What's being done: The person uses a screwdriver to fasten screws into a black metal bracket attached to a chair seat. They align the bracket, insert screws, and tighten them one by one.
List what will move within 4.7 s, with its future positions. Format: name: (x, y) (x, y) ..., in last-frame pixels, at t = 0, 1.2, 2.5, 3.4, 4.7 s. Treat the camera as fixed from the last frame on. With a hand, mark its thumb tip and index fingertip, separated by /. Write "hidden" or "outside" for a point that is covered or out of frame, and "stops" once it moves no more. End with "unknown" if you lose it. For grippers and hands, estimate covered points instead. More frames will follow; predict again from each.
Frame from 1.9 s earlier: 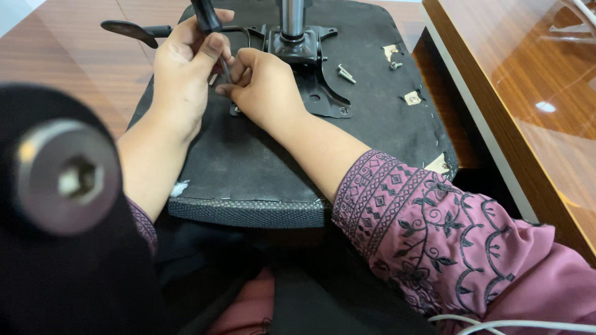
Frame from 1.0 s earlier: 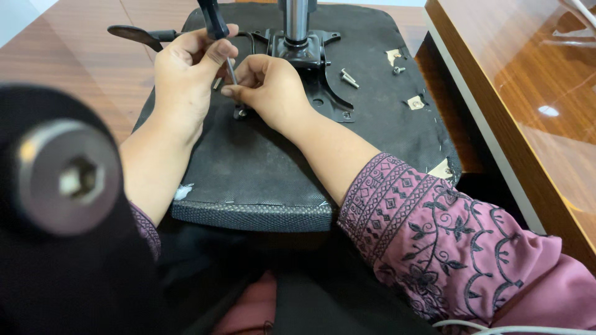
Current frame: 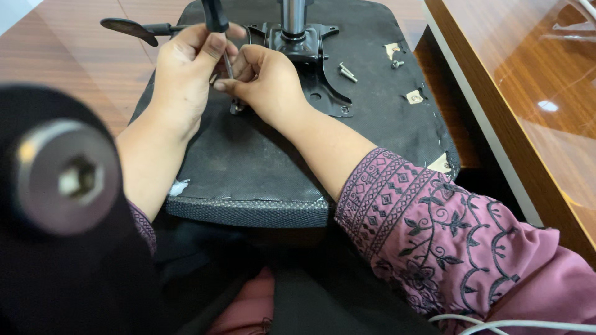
black-handled screwdriver: (220, 35) (325, 55) (380, 33) (379, 27) (381, 17)
left hand: (224, 33)/(234, 33) (304, 82)/(312, 63) (336, 84)/(334, 80) (338, 100)/(342, 90) (338, 97)/(333, 89)
right hand: (219, 86)/(242, 83) (295, 98)/(295, 86) (349, 63)/(355, 59) (353, 61)/(358, 58) (357, 49)/(359, 18)

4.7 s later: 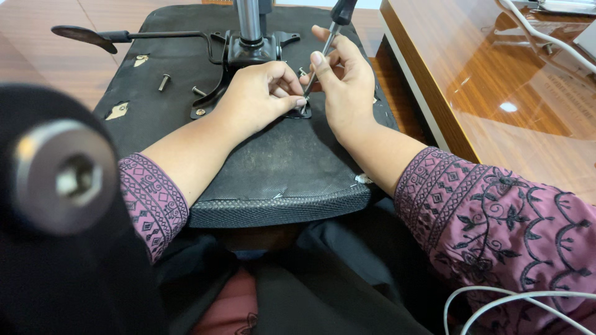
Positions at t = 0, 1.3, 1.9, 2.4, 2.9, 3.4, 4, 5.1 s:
black-handled screwdriver: (335, 28) (318, 22) (325, 23) (324, 21) (322, 21) (320, 19) (317, 20) (313, 22)
left hand: (301, 101)/(296, 93) (292, 72)/(286, 72) (240, 55)/(208, 28) outside (261, 13)/outside (238, 79)/(222, 36) (228, 48)/(227, 46) (318, 25)/(321, 25)
right hand: (315, 56)/(316, 28) (307, 57)/(302, 43) (309, 56)/(305, 44) (309, 55)/(304, 44) (308, 56)/(303, 44) (308, 55)/(302, 44) (306, 55)/(300, 45) (303, 58)/(301, 53)

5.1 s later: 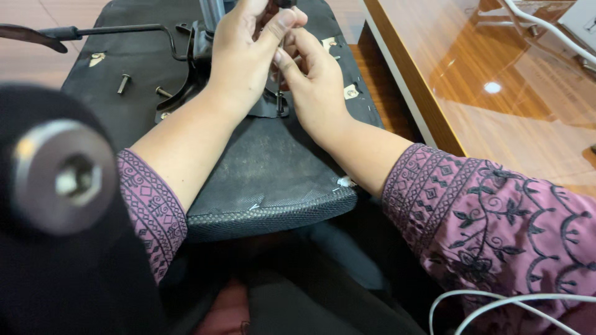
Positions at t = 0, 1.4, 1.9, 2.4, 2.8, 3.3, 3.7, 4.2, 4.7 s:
black-handled screwdriver: (284, 13) (277, 23) (267, 21) (267, 14) (251, 9) (274, 4) (276, 5) (266, 6) (283, 8)
left hand: (289, 17)/(293, 16) (279, 18)/(283, 15) (278, 24)/(269, 15) (275, 38)/(277, 10) (266, 47)/(262, 2) (281, 50)/(272, 4) (284, 52)/(289, 31) (273, 54)/(280, 45) (289, 82)/(290, 73)
right hand: (276, 53)/(274, 48) (274, 94)/(274, 94) (275, 90)/(269, 83) (274, 88)/(268, 80) (268, 82)/(273, 77) (276, 75)/(279, 75) (277, 75)/(280, 77) (277, 23)/(274, 4) (278, 30)/(281, 16)

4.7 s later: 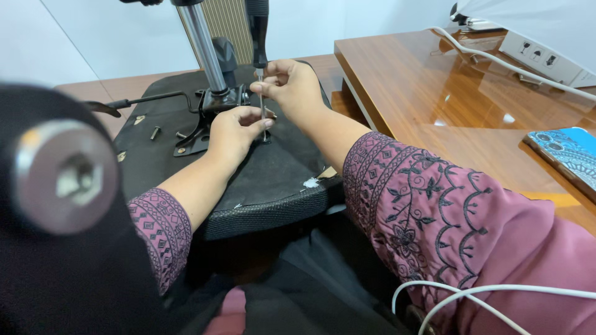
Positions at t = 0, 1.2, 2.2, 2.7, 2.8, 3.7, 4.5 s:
black-handled screwdriver: (260, 71) (281, 77) (264, 82) (245, 81) (243, 81) (241, 88) (252, 82)
left hand: (269, 123)/(270, 116) (266, 127)/(270, 117) (268, 129)/(256, 121) (271, 132)/(258, 131) (270, 132)/(256, 131) (258, 129)/(258, 122) (257, 132)/(253, 128)
right hand: (257, 86)/(259, 76) (276, 87)/(283, 83) (251, 78)/(257, 74) (237, 84)/(242, 75) (235, 84)/(241, 73) (231, 89)/(236, 82) (240, 79)/(248, 73)

